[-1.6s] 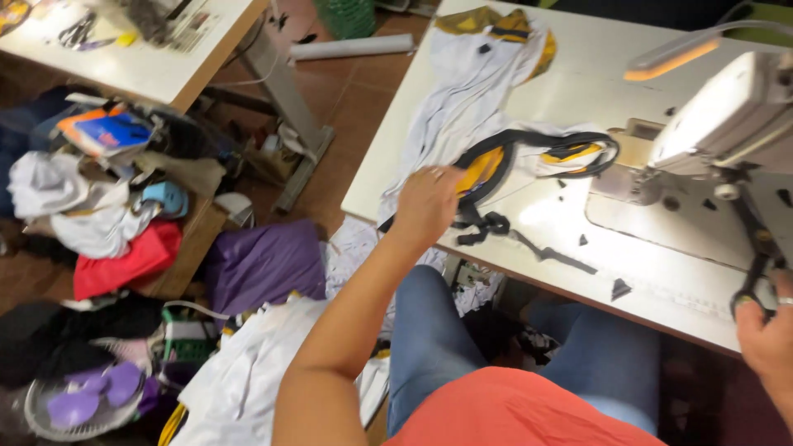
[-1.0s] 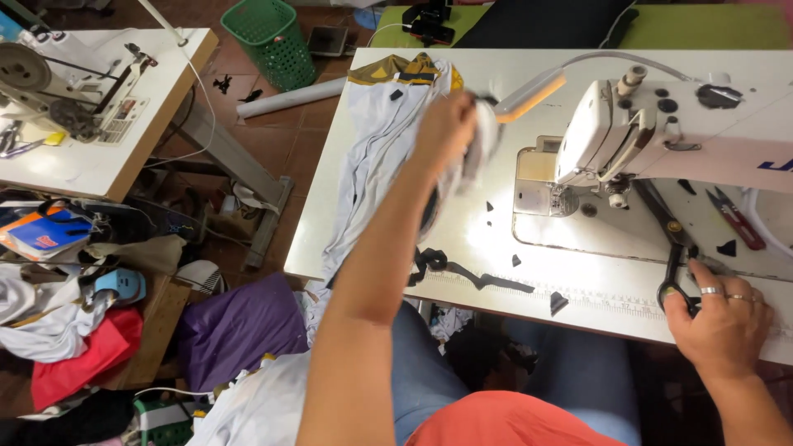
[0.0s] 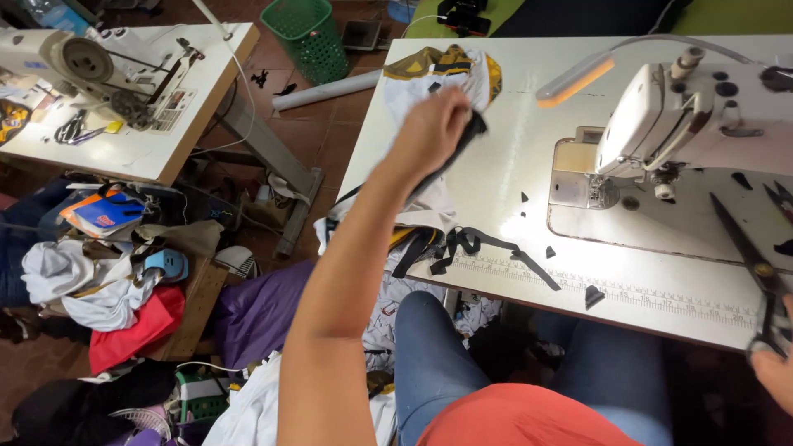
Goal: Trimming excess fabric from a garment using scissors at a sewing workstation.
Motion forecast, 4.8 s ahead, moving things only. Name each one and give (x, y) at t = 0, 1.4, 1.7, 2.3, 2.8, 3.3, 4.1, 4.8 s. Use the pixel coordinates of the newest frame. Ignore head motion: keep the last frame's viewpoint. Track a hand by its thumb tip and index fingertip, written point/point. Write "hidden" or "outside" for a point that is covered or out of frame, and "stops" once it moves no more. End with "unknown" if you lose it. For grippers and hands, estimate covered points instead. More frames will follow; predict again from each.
white jersey with black and gold trim: (428, 142) (447, 162) (449, 171) (449, 168) (457, 191) (449, 199) stops
large black tailor's scissors: (762, 270) (552, 281) (548, 175) (570, 234) (505, 301) (504, 301) (556, 340) (543, 331)
left hand: (464, 115)/(467, 120) (487, 212)/(490, 218) (521, 245)/(521, 233) (341, 182)/(347, 179) (389, 218)/(371, 220) (429, 308)/(424, 303) (457, 294)/(455, 294) (467, 299)/(462, 287)
right hand: (748, 338)/(771, 285) (556, 355)/(559, 295) (539, 246)/(558, 198) (549, 276)/(577, 241) (516, 348)/(515, 307) (511, 346)/(515, 310) (569, 422)/(580, 339) (551, 401)/(569, 328)

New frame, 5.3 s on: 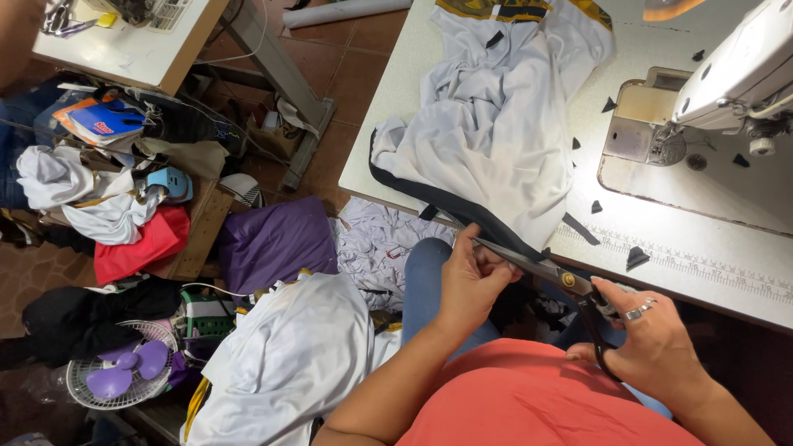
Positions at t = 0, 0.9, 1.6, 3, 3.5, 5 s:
large black tailor's scissors: (569, 280) (558, 269) (578, 281) (588, 279) (578, 272) (550, 262)
left hand: (506, 266)/(482, 226) (504, 258)/(479, 210) (488, 221)/(480, 204) (496, 214)/(483, 206) (503, 234)/(480, 194) (481, 237)/(457, 202)
right hand: (567, 356)/(599, 283) (558, 342)/(587, 273) (574, 352)/(609, 290) (578, 346)/(621, 288) (565, 338)/(607, 280) (545, 327)/(576, 268)

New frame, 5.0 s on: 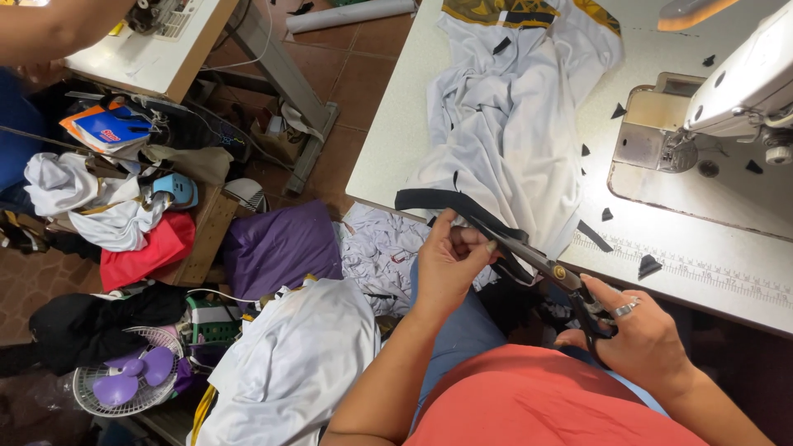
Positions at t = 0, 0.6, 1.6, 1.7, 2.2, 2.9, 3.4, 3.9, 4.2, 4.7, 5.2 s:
white jersey with black and gold trim: (511, 130) (510, 131) (507, 138) (507, 140) (508, 142) (513, 131) (516, 101) (531, 110) stops
large black tailor's scissors: (560, 273) (556, 275) (561, 286) (558, 288) (548, 283) (622, 278) (629, 205) (613, 277) (612, 287) (612, 283) (608, 280)
long black fabric strip: (593, 235) (593, 235) (593, 235) (593, 235) (593, 235) (593, 235) (562, 182) (601, 195) stops
left hand: (491, 248)/(466, 212) (470, 228)/(471, 237) (463, 239)/(467, 213) (458, 246)/(468, 217) (461, 268)/(482, 239) (492, 207)/(458, 230) (442, 96)/(434, 126) (507, 188)/(484, 203) (514, 205)/(503, 204) (545, 232)/(537, 211) (551, 250)/(533, 194)
right hand: (556, 338)/(587, 279) (551, 338)/(585, 280) (606, 381)/(576, 295) (607, 382)/(574, 300) (595, 365)/(567, 292) (653, 352)/(653, 300) (624, 278)/(659, 242) (611, 362)/(644, 295) (592, 361)/(641, 299) (590, 361)/(646, 292) (592, 361)/(637, 290)

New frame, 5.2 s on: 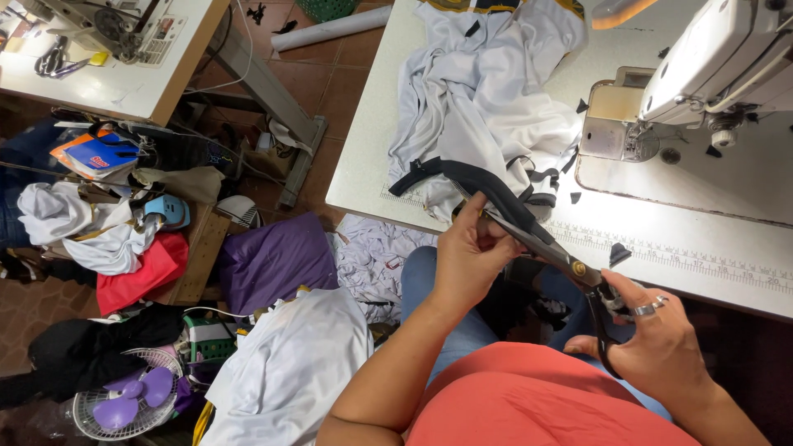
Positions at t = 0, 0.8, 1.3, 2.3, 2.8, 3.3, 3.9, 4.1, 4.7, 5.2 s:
large black tailor's scissors: (579, 269) (585, 279) (581, 268) (564, 258) (559, 257) (568, 266) (557, 258) (555, 259) (559, 268) (567, 276)
left hand: (516, 242)/(497, 189) (489, 216)/(483, 193) (505, 230)/(488, 194) (490, 226)/(466, 192) (511, 249)/(477, 199) (509, 256)/(488, 241) (469, 219)/(463, 196) (473, 221)/(470, 198) (507, 257)/(488, 218) (465, 217)/(459, 207)
right hand: (569, 349)/(607, 276) (582, 346)/(611, 291) (571, 335)/(606, 276) (558, 324)/(591, 266) (559, 327)/(588, 263) (567, 331)/(593, 274) (555, 331)/(588, 266) (551, 329)/(586, 263) (550, 339)/(588, 272) (564, 341)/(596, 286)

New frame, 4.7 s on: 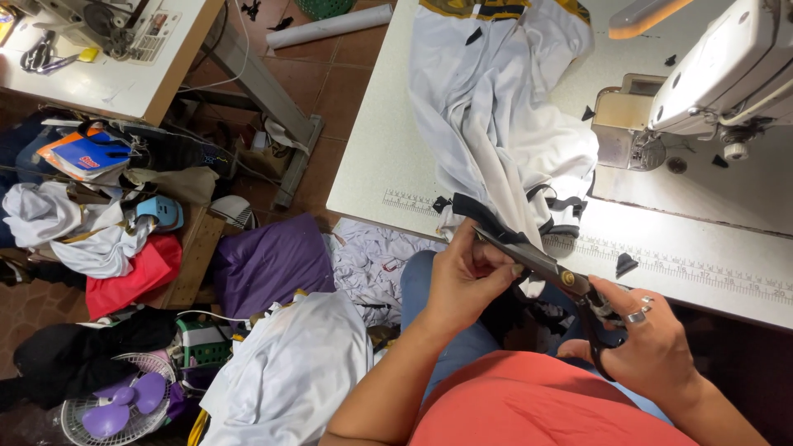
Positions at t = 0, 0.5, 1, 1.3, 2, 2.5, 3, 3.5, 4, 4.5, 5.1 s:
white jersey with black and gold trim: (501, 129) (500, 129) (502, 132) (504, 134) (505, 130) (505, 130) (505, 130) (523, 135) (518, 131) (517, 134) (486, 133)
large black tailor's scissors: (567, 279) (574, 286) (572, 276) (573, 273) (647, 267) (647, 249) (648, 248) (629, 272) (585, 269) (585, 270) outside
left hand: (517, 269)/(497, 228) (473, 228)/(466, 217) (495, 238)/(490, 227) (500, 243)/(497, 231) (491, 188)/(507, 168) (453, 172)/(485, 156) (523, 228)/(531, 189) (528, 184)/(527, 175) (525, 196)/(526, 198) (525, 206)/(532, 209) outside
right hand: (558, 351)/(597, 284) (571, 352)/(605, 297) (558, 346)/(601, 282) (563, 348)/(601, 284) (633, 347)/(665, 294) (634, 323)/(676, 268) (636, 324)/(678, 269) (616, 351)/(647, 291) (580, 347)/(599, 275) (583, 356)/(597, 286) (769, 324)/outside

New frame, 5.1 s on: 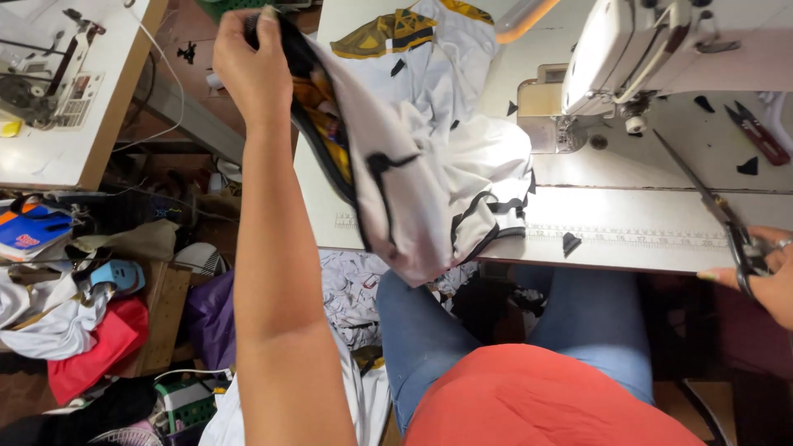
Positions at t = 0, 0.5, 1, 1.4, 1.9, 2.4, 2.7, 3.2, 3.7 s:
large black tailor's scissors: (720, 207) (759, 153) outside outside outside (698, 137) (718, 134) (715, 137) hidden
long black fabric strip: (506, 211) (506, 211) (506, 211) (506, 211) (506, 211) (525, 232) (515, 264) (514, 291) hidden
left hand: (276, 22)/(271, 20) (548, 155)/(521, 123) (662, 169)/(665, 127) (758, 189)/(747, 138) (790, 337)/(787, 317) (536, 184)/(528, 147) (605, 335)/(594, 273) (511, 259)/(534, 256) (452, 308)/(420, 285)
right hand: (708, 272)/(744, 232) (747, 221)/(784, 180) outside outside outside (706, 203)/(716, 168) (716, 201)/(724, 172) (718, 205)/(722, 176) unknown

